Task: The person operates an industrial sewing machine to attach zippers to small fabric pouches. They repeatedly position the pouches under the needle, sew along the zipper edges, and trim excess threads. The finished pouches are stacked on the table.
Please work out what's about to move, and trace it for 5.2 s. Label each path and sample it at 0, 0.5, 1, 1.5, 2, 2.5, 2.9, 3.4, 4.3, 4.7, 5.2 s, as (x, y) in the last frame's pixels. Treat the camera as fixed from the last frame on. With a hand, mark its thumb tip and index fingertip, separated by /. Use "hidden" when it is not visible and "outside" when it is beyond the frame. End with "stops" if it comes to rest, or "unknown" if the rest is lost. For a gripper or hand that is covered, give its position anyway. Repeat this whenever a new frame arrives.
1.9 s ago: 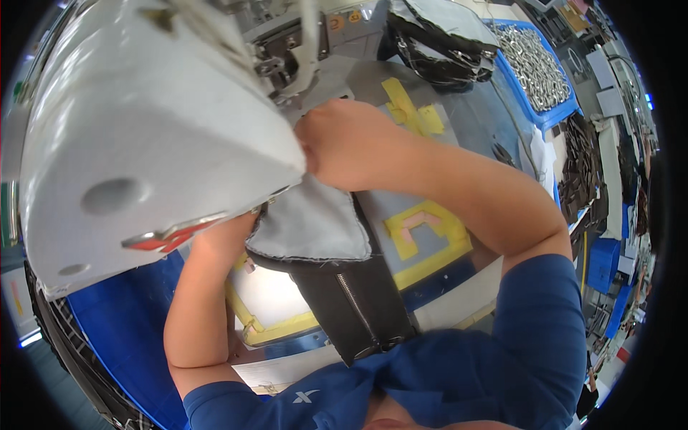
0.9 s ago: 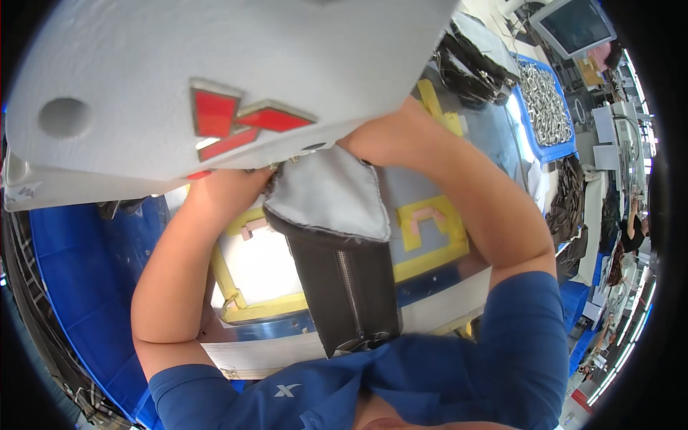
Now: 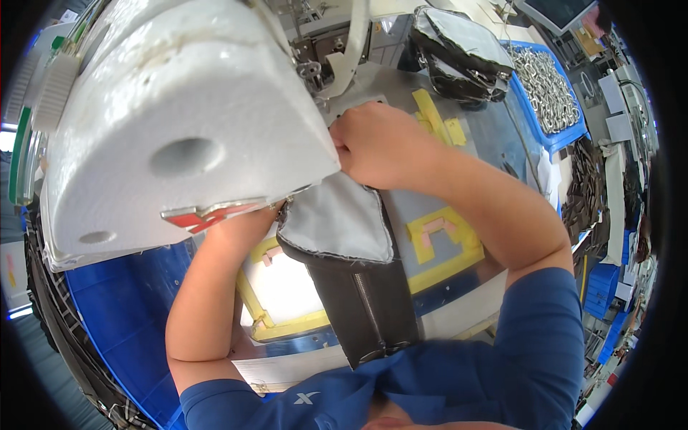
dark zippered fabric panel with attached pouch: (353, 269) (353, 267) (359, 271) (365, 272) (363, 296) (357, 292) (355, 284) (362, 273) (374, 267) (272, 317) (387, 408)
left hand: (282, 188)/(279, 172) (277, 197)/(276, 179) (302, 274)/(278, 250) (358, 283)/(333, 229) (345, 277)/(323, 227) (339, 275)/(325, 229) (339, 287)/(320, 237) (345, 284)/(336, 232) (355, 259)/(362, 240) (102, 314)/(98, 307) (367, 405)/(373, 377)
right hand: (339, 156)/(351, 152) (335, 157)/(350, 153) (337, 154)/(350, 151) (344, 154)/(336, 144) (352, 165)/(343, 153) (337, 169)/(328, 148) (327, 164)/(315, 153) (341, 153)/(353, 154) (364, 162)/(373, 148) (392, 315)/(395, 289) (423, 421)/(415, 396)

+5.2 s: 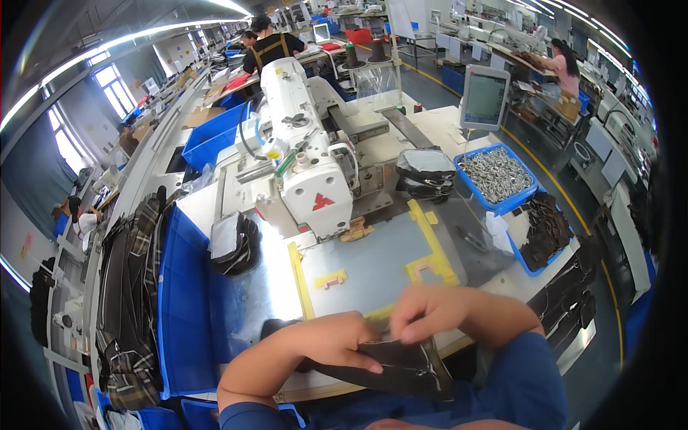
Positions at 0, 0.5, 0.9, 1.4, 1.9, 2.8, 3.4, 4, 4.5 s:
dark zippered fabric panel with attached pouch: (382, 363) (327, 269) (346, 286) (364, 296) (370, 290) (384, 274) (381, 276) (373, 278) (365, 277)
left hand: (368, 372)/(374, 354) (311, 252)/(310, 219) (318, 229)/(320, 214) (350, 257)/(348, 237) (368, 284)/(366, 262) (369, 300)/(373, 281) (359, 310)/(372, 301) (352, 312)/(369, 312) (348, 295)/(353, 292)
right hand: (401, 337)/(400, 342) (372, 359)/(346, 338) (381, 347)/(365, 328) (359, 250)/(349, 236) (378, 273)/(360, 246) (379, 284)/(366, 257) (374, 286)/(362, 265) (367, 287)/(358, 265) (378, 279)/(365, 225)

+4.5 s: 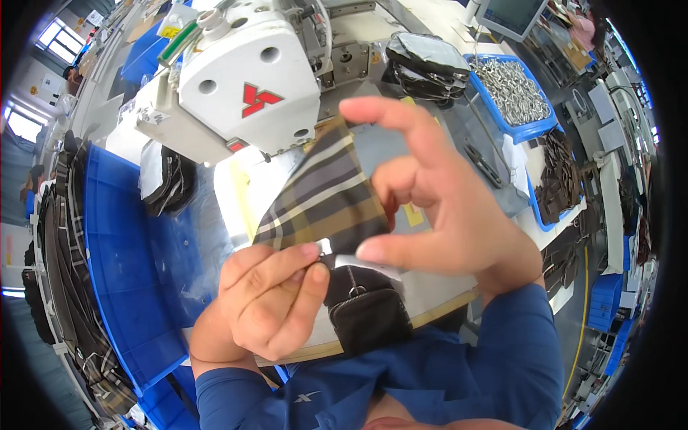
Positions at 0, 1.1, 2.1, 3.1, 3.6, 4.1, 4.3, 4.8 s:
dark zippered fabric panel with attached pouch: (342, 245) (335, 258) (335, 258) (337, 280) (339, 281) (345, 294) (348, 288) (351, 277)
left hand: (314, 267)/(321, 270) (328, 293)/(344, 301) (336, 300)/(348, 303) (302, 317)/(287, 286) (313, 286)/(322, 285) (337, 293)/(318, 298) (337, 312)/(317, 282) (340, 255)/(334, 237)
right hand: (367, 252)/(341, 145) (366, 266)/(364, 265) (363, 260)/(353, 253) (368, 294)/(367, 280) (366, 300)/(365, 289) (374, 306)/(363, 295) (373, 289)/(365, 285) (358, 251)/(354, 238)

